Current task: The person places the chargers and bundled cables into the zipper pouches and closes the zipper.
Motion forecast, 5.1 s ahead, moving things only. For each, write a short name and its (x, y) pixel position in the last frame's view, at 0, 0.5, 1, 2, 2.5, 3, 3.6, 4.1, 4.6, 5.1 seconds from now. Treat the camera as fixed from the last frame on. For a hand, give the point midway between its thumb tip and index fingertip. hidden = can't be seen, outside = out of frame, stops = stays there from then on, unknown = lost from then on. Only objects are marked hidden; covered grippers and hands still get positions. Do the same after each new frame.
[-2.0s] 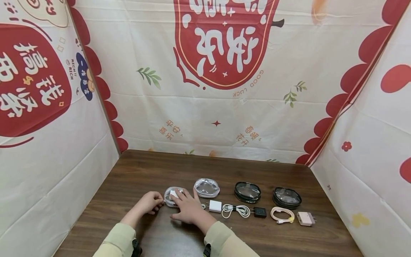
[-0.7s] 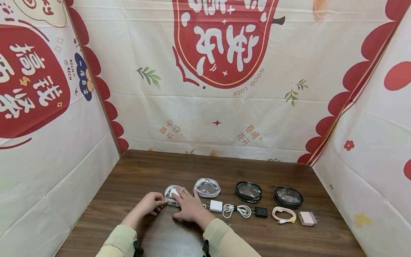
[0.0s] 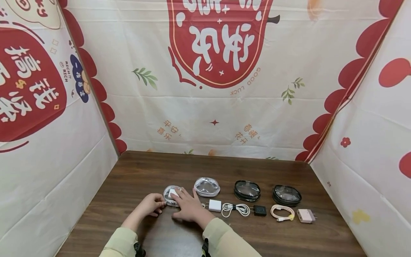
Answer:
clear zipper pouch with white trim: (173, 196) (174, 194) (176, 194) (172, 184) stops
left hand: (171, 205) (168, 195) (167, 192) (165, 184) (165, 183) (179, 185) (196, 185) (200, 187) (204, 188) (204, 189)
right hand: (177, 205) (184, 196) (193, 200) (187, 189) (187, 190) (199, 192) (221, 188) (225, 188) stops

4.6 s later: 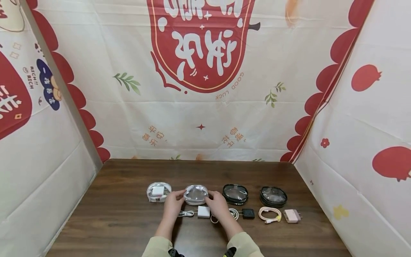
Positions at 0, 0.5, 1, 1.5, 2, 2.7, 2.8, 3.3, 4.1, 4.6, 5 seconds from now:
small bundled white cable: (186, 213) (186, 213) (186, 213) (186, 213) (186, 213) (186, 213) (186, 213) (184, 214) (185, 212) (194, 200) (193, 195)
left hand: (192, 194) (192, 196) (193, 198) (191, 193) (189, 189) stops
right hand: (213, 194) (213, 192) (213, 192) (211, 192) (211, 193) (202, 202) (200, 206) (197, 215) (198, 212) (207, 202) (205, 196)

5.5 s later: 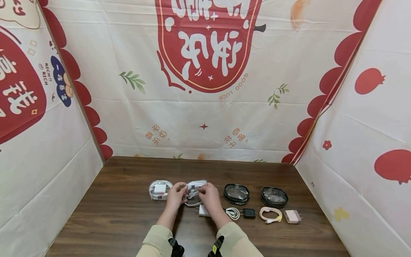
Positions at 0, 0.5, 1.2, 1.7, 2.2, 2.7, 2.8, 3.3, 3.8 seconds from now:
right hand: (205, 192) (206, 191) (208, 193) (204, 196) (206, 195) (212, 207) (212, 210) (214, 210) (217, 204)

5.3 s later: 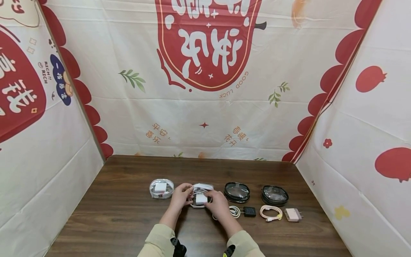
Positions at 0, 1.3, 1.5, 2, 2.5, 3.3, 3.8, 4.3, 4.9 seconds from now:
right hand: (210, 199) (217, 190) (216, 188) (208, 188) (204, 195) (207, 195) (207, 195) (204, 200) (202, 201)

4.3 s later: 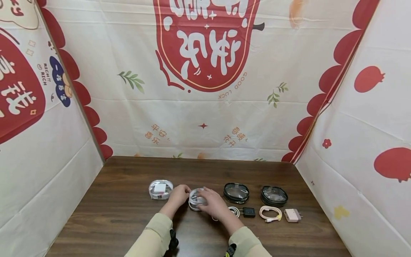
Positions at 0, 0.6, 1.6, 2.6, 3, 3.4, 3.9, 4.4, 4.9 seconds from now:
left hand: (196, 194) (196, 194) (193, 204) (192, 195) (191, 198) (191, 201) (193, 206) (193, 206) (191, 203)

